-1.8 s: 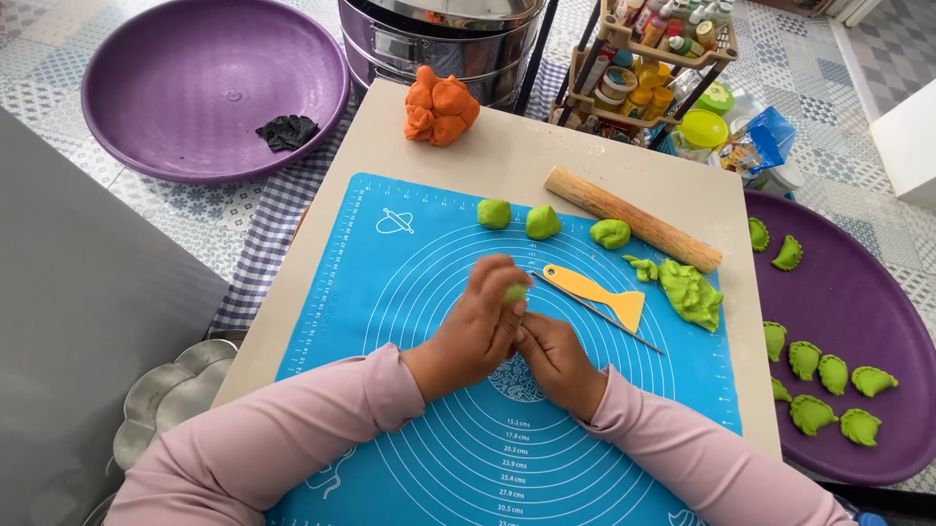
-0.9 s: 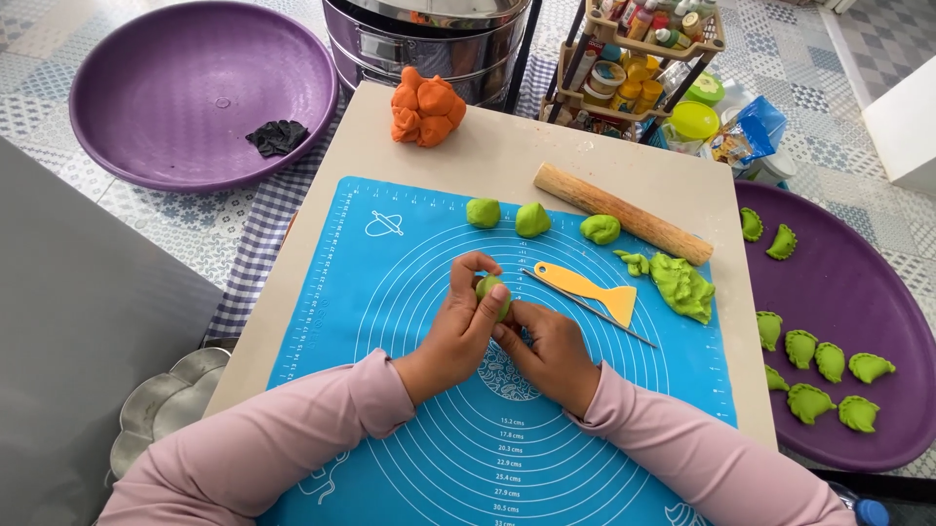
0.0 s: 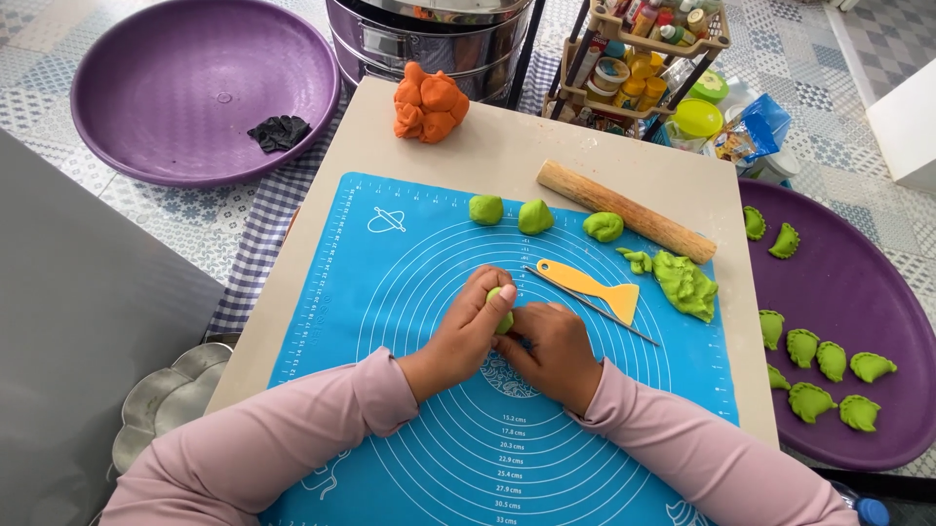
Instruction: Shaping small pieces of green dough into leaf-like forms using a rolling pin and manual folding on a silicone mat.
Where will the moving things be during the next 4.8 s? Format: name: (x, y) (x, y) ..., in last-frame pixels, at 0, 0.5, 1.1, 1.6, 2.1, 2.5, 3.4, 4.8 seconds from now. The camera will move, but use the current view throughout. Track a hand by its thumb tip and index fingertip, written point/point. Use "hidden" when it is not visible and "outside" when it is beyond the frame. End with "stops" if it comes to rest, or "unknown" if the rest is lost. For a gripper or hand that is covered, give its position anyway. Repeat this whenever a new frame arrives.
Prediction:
small piece of green dough: (500, 310) (496, 306) (505, 316) (522, 322) (506, 308) (496, 304) (497, 322) (519, 309)
left hand: (507, 286)/(512, 308) (491, 265)/(508, 279) (507, 283)/(521, 303) (530, 313)/(556, 302) (499, 281)/(529, 293) (516, 294)/(523, 301) (498, 272)/(511, 314) (532, 330)/(515, 257)
right hand: (486, 333)/(504, 342) (483, 337)/(514, 326) (503, 334)/(523, 324) (544, 330)/(547, 282) (526, 324)/(523, 278) (517, 318)/(520, 270) (515, 306)/(510, 274) (523, 325)/(510, 298)

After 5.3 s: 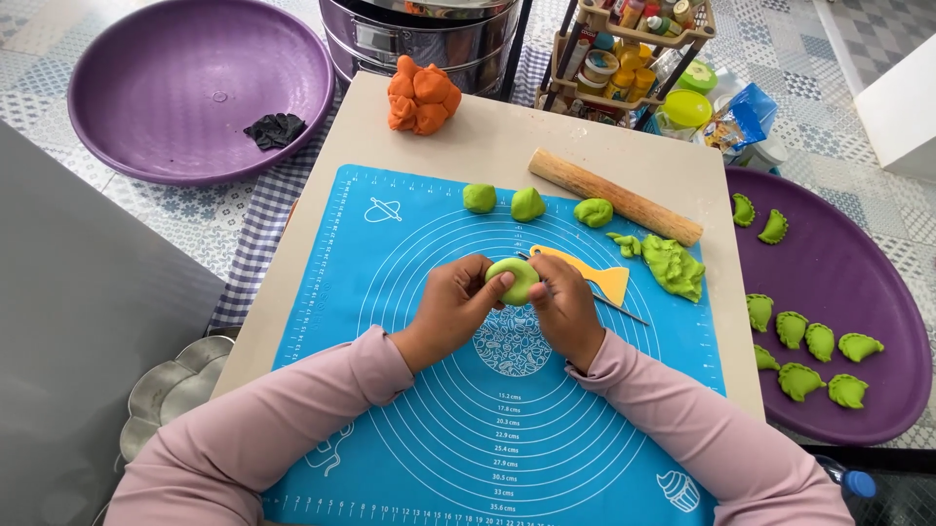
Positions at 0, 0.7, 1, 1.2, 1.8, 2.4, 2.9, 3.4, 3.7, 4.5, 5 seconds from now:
small piece of green dough: (512, 281) (494, 309) (484, 324) (487, 328) (487, 323) (482, 311) (478, 299) (481, 313) (491, 308) (516, 296) (535, 322)
left hand: (514, 273)/(507, 287) (521, 330)/(484, 312) (486, 259)/(492, 319) (493, 266)/(496, 324) (519, 284)/(494, 305) (520, 289)/(504, 311) (521, 292)/(500, 295) (472, 254)/(493, 298) (517, 287)/(498, 300) (521, 295)/(507, 295) (549, 351)/(527, 320)
right hand: (540, 289)/(521, 284) (532, 310)/(496, 335) (462, 355)/(488, 342) (463, 343)/(486, 339) (476, 332)/(497, 335) (482, 336)/(498, 339) (478, 326)/(492, 328) (466, 332)/(490, 335) (480, 329)/(499, 337) (540, 265)/(529, 294) (537, 279)/(545, 308)

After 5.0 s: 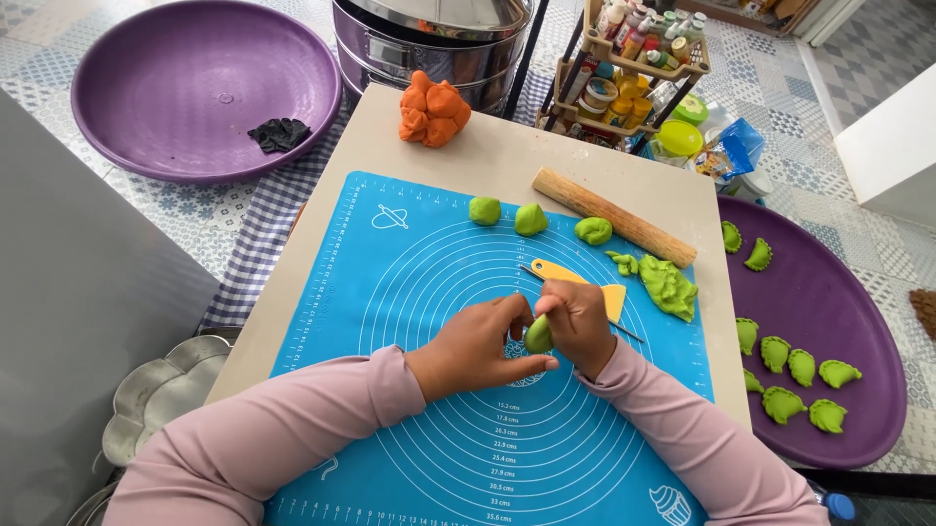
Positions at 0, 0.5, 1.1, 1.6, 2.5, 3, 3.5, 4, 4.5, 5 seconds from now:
small piece of green dough: (538, 333) (537, 313) (514, 289) (516, 350) (515, 347) (512, 349) stops
wooden rolling pin: (614, 218) (614, 218) (614, 218) (614, 218) (612, 219) (609, 212) (570, 234) (516, 341) (510, 337) (510, 366)
left hand: (551, 362)/(529, 330) (550, 336)/(528, 329) (528, 289)/(516, 285) (498, 331)/(509, 315) (520, 374)/(532, 328) (515, 375)/(530, 331) (521, 323)/(520, 271) (503, 317)/(471, 319) (488, 306)/(473, 262) (487, 352)/(475, 302)
right hand: (542, 291)/(546, 321) (571, 268)/(543, 309) (527, 286)/(524, 314) (506, 326)/(537, 354) (645, 233)/(661, 213) (643, 233)/(646, 221) (609, 257)/(616, 239) (556, 314)/(561, 338) (551, 314)/(551, 278) (546, 358)/(556, 315)

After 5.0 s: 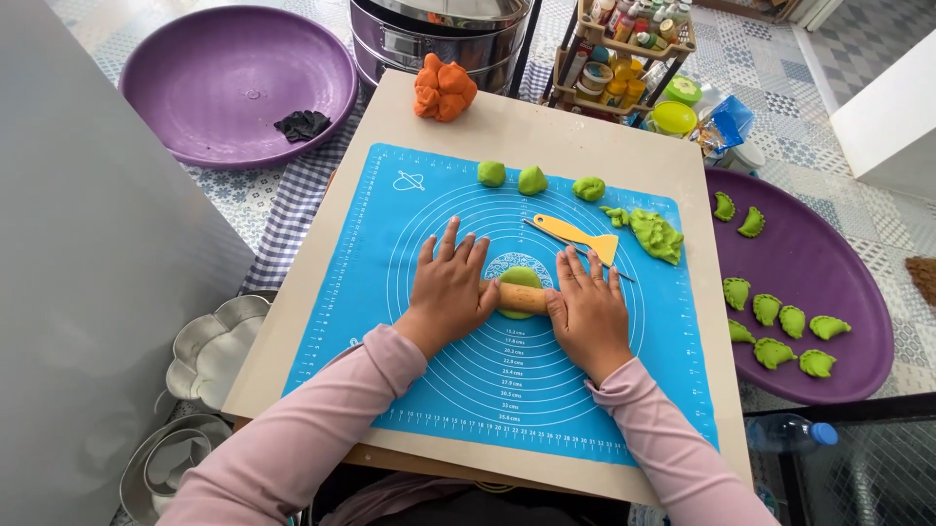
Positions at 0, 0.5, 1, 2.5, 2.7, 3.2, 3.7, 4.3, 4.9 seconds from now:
wooden rolling pin: (518, 297) (518, 285) (518, 263) (521, 275) (518, 294) (516, 314) (672, 232) (653, 231) (638, 232)
left hand: (498, 282)/(486, 242) (511, 257)/(490, 209) (515, 212)/(484, 173) (523, 249)/(492, 198) (520, 304)/(494, 236) (504, 283)/(489, 267) (529, 271)/(536, 244) (510, 260)/(517, 257) (515, 273)/(517, 253)
right hand: (548, 289)/(557, 255) (544, 262)/(556, 234) (539, 223)/(567, 188) (543, 249)/(558, 214) (545, 292)/(553, 249) (552, 337)/(545, 303) (651, 280)/(639, 270) (642, 278)/(627, 273) (630, 279)/(618, 271)

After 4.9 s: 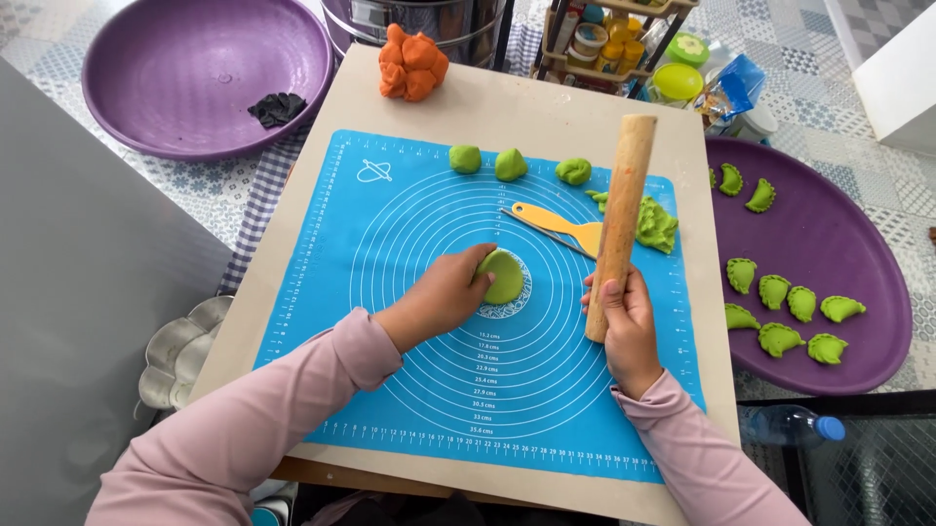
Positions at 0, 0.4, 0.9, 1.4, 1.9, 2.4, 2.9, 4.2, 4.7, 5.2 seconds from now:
small piece of green dough: (499, 278) (480, 294) stops
wooden rolling pin: (620, 228) (531, 266) (506, 273) (499, 282) (499, 287) (501, 251) (500, 269) (502, 244) (499, 262) (495, 297)
left hand: (489, 272)/(493, 248) (473, 229)/(486, 178) (488, 226)/(470, 187) (487, 245)/(468, 204) (495, 263)/(464, 211) (494, 184)/(459, 144) (490, 220)/(459, 178) (491, 164)/(449, 119) (486, 206)/(458, 167) (474, 276)/(459, 239)
right hand: (616, 276)/(604, 266) (556, 306)/(565, 269) (543, 248)/(550, 226) (539, 262)/(544, 230) (536, 267)/(548, 232) (547, 218)/(569, 169) (542, 248)/(551, 203) (545, 202)/(577, 144) (537, 236)/(556, 186) (531, 288)/(541, 247)

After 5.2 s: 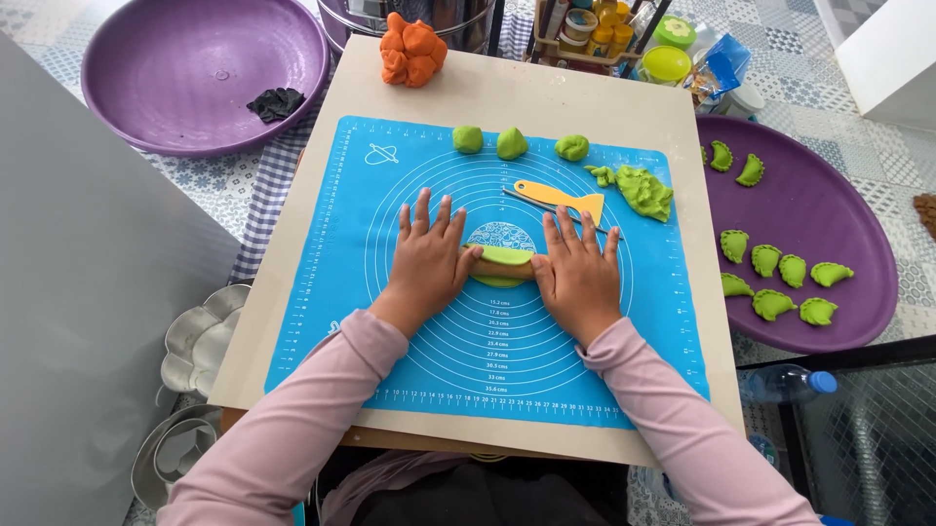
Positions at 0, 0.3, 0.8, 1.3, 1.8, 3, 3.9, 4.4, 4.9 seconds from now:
small piece of green dough: (502, 263) (502, 263) (502, 263) (503, 257) (514, 275) (514, 235) (499, 245) (501, 251) (512, 242)
wooden rolling pin: (502, 266) (500, 275) (501, 249) (507, 259) (504, 279) (662, 194) (628, 207) stops
left hand: (481, 246)/(464, 213) (486, 278)/(464, 231) (507, 246)/(468, 184) (533, 258)/(532, 248) (508, 299)/(530, 266) (507, 226)/(502, 231) (480, 239)/(485, 226) (494, 252)/(484, 229) (501, 232)/(498, 219)
right hand: (536, 255)/(543, 217) (536, 284)/(544, 240) (536, 235)/(541, 203) (538, 265)/(543, 215) (525, 327)/(537, 263) (634, 254)/(631, 235) (616, 255)/(614, 235) stops

